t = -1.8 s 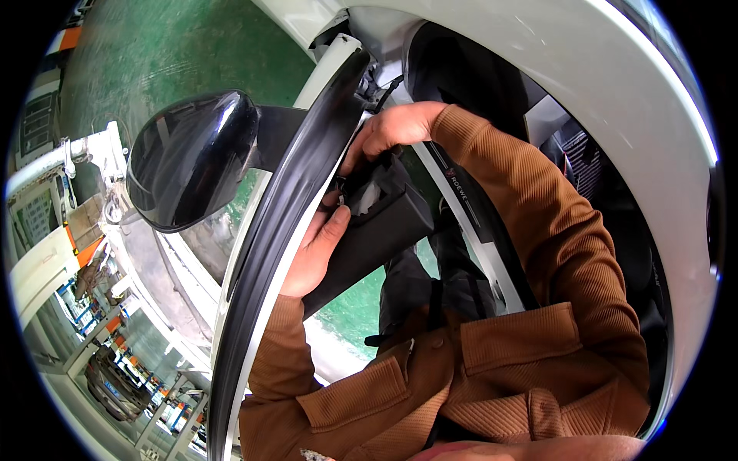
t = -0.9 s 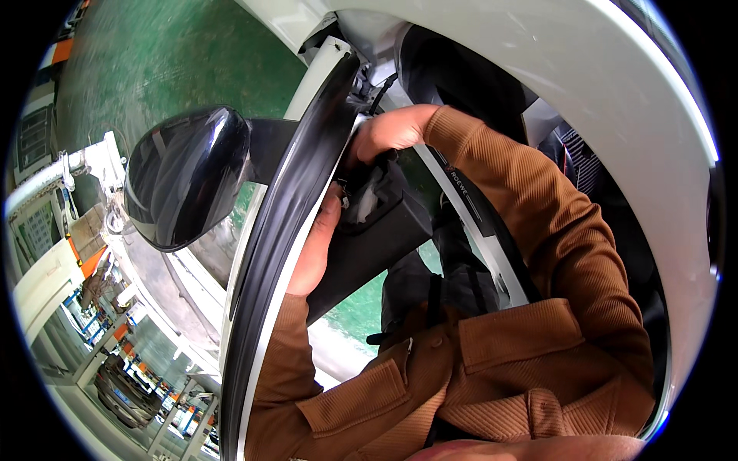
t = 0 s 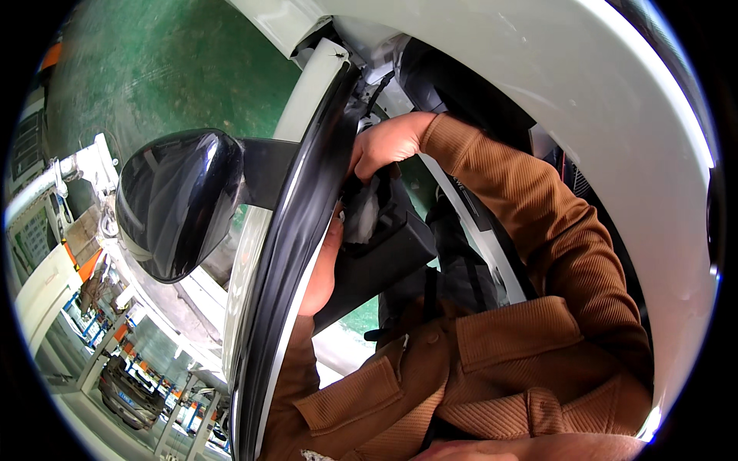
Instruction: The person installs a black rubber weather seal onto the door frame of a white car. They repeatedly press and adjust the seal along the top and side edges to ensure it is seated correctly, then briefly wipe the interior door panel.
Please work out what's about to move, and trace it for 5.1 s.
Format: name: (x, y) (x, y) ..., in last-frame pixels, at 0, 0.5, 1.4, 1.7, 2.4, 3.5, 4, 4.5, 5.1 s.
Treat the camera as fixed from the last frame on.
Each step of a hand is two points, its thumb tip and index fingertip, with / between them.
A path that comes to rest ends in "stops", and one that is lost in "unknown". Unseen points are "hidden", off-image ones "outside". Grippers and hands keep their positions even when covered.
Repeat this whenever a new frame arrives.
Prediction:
black interior door panel: (363, 271) (365, 263) (352, 253) (336, 249) (300, 287) (312, 304) (300, 297) (347, 308) (302, 316)
left hand: (326, 220)/(333, 199) (353, 214)/(341, 195) (336, 220)/(322, 202) (344, 274)/(302, 237) (303, 282)/(237, 263) (295, 288)/(257, 276) (301, 294)/(264, 290) (336, 313)/(302, 285) (321, 341)/(284, 318)
right hand: (364, 181)/(346, 187) (368, 177)/(350, 183) (356, 146)/(345, 161) (383, 138)/(359, 134) (403, 155)/(379, 134) (362, 242)/(385, 216) (319, 227)/(327, 206) (360, 246)/(353, 234) (369, 258)/(369, 239)

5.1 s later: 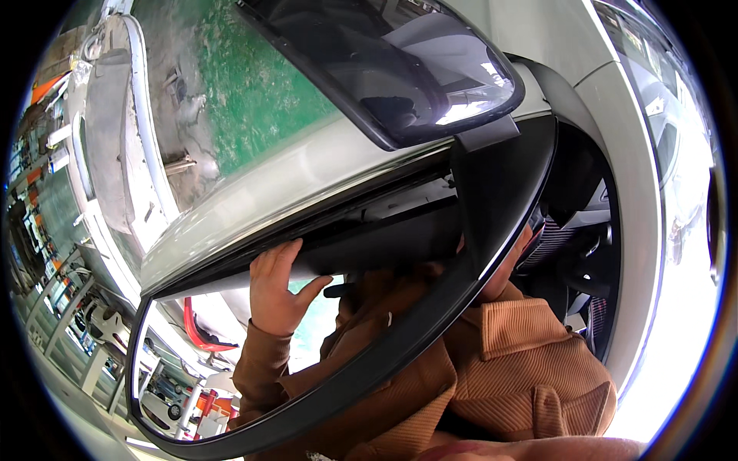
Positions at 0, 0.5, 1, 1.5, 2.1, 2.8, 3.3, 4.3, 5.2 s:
black interior door panel: (346, 250) (349, 248) (319, 247) (320, 245) (318, 250) (305, 240) (317, 233) (319, 229) (277, 250)
left hand: (327, 282)/(302, 242) (327, 275)/(301, 238) (332, 258)/(307, 230) (334, 259)/(307, 229) (307, 250)/(291, 234) (300, 247)/(279, 235) (327, 260)/(302, 228) (325, 251)/(303, 220) (256, 256)/(204, 232)
right hand: (464, 229)/(478, 216) (463, 227)/(463, 208) (421, 207)/(444, 180) (433, 203)/(444, 183) (365, 253)/(366, 226) (329, 249)/(338, 213) (332, 242)/(340, 210) (343, 229)/(344, 199) (339, 229)/(344, 199)

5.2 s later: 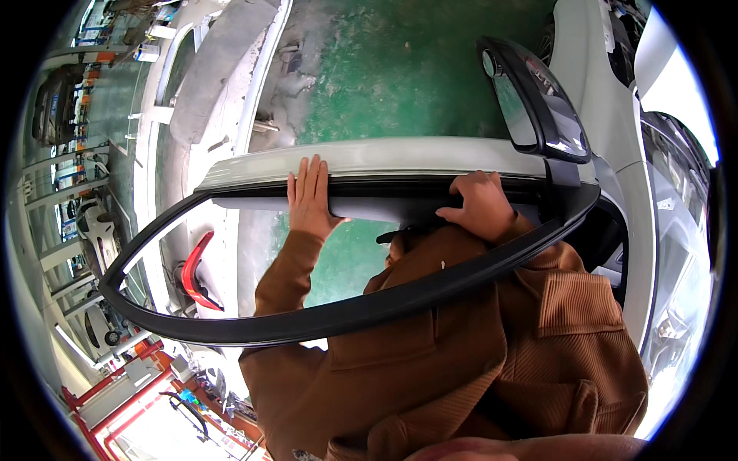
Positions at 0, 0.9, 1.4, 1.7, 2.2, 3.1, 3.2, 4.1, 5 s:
black interior door panel: (381, 210) (395, 203) (407, 204) (415, 201) (436, 207) (441, 209) (438, 208) (447, 206) (450, 190)
left hand: (346, 212)/(323, 164) (366, 211)/(365, 161) (379, 214)/(384, 165) (381, 210)/(387, 160) (417, 219)/(425, 161) (418, 220)/(424, 166) (424, 221)/(424, 166) (372, 198)/(370, 142) (437, 196)/(452, 149)
right hand: (443, 213)/(455, 194) (451, 203)/(454, 197) (444, 215)/(444, 212) (478, 257)/(474, 243) (560, 218)/(547, 203) (574, 223)/(567, 207) (571, 229)/(564, 213) (518, 232)/(522, 220) (539, 189)/(534, 179)

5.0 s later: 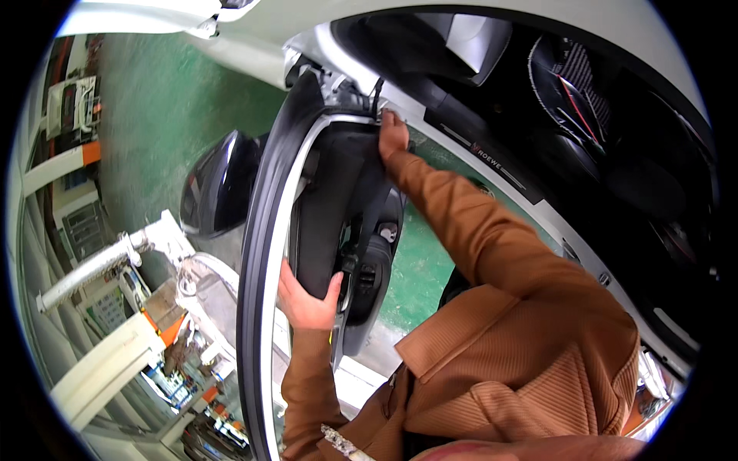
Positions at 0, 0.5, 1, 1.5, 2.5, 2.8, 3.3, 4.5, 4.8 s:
black interior door panel: (346, 248) (343, 251) (328, 241) (317, 240) (371, 233) (371, 228) (370, 233) (337, 262) (337, 262)
left hand: (334, 276)/(284, 259) (326, 267)/(276, 254) (302, 250)/(262, 238) (301, 241)/(253, 231) (355, 267)/(300, 245) (355, 268)/(300, 244) (354, 262)/(300, 243) (419, 300)/(417, 278) (418, 301)/(409, 288)
right hand: (388, 108)/(382, 108) (467, 218)/(473, 215) (512, 268)/(511, 267) (482, 252)/(479, 252) outside unknown

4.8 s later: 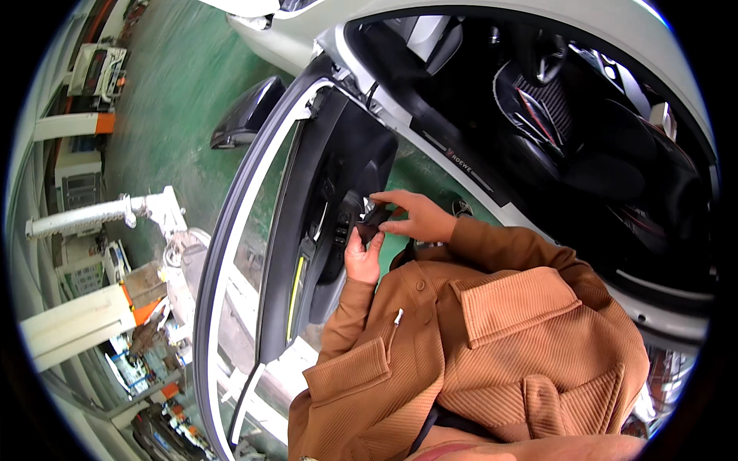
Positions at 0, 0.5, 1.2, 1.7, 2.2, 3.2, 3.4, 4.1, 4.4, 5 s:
black triangular mirror trim cover: (372, 219) (355, 205) (308, 117) (301, 119) (304, 112) (303, 110) (304, 108) (303, 111) (302, 112) (307, 107)
left hand: (381, 233)/(375, 222) (360, 217)/(343, 201) (314, 127)/(302, 126) (307, 123)/(299, 127) (300, 117)/(301, 122) (299, 117)/(289, 127) (305, 113)/(291, 123) (301, 124)/(281, 124) (293, 125)/(277, 129) (290, 118)/(278, 119)
right hand: (385, 228)/(373, 200) (373, 200)/(358, 179) (331, 112)/(319, 93) (315, 116)/(313, 95) (315, 117)/(314, 88) (323, 112)/(331, 89) stops

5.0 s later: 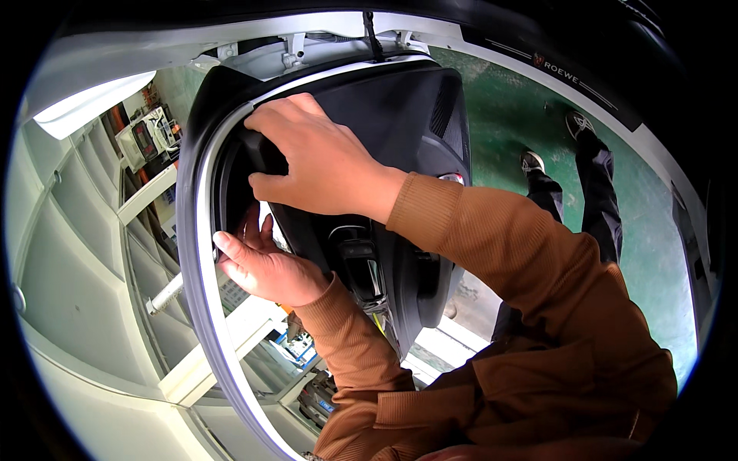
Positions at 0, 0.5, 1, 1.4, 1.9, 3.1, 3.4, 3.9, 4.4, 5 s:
black triangular mirror trim cover: (235, 184) (242, 183) (278, 186) (300, 184) (295, 185) (278, 194) (280, 199) (270, 196) (247, 189) (232, 195)
left hand: (217, 233)/(223, 218) (232, 221)/(238, 215) (284, 216)/(260, 228) (317, 216)/(279, 232) (305, 220)/(277, 235) (302, 212)/(260, 228) (308, 219)/(264, 229) (280, 225)/(257, 227) (240, 243)/(235, 231) (229, 258)/(224, 241)
right hand: (260, 180)/(255, 122) (272, 170)/(264, 117) (298, 158)/(281, 107) (312, 150)/(287, 98) (309, 155)/(287, 99) (296, 150)/(242, 155) (296, 154)/(242, 158) (294, 162)/(249, 127) (280, 169)/(260, 117) (264, 187)/(254, 131)

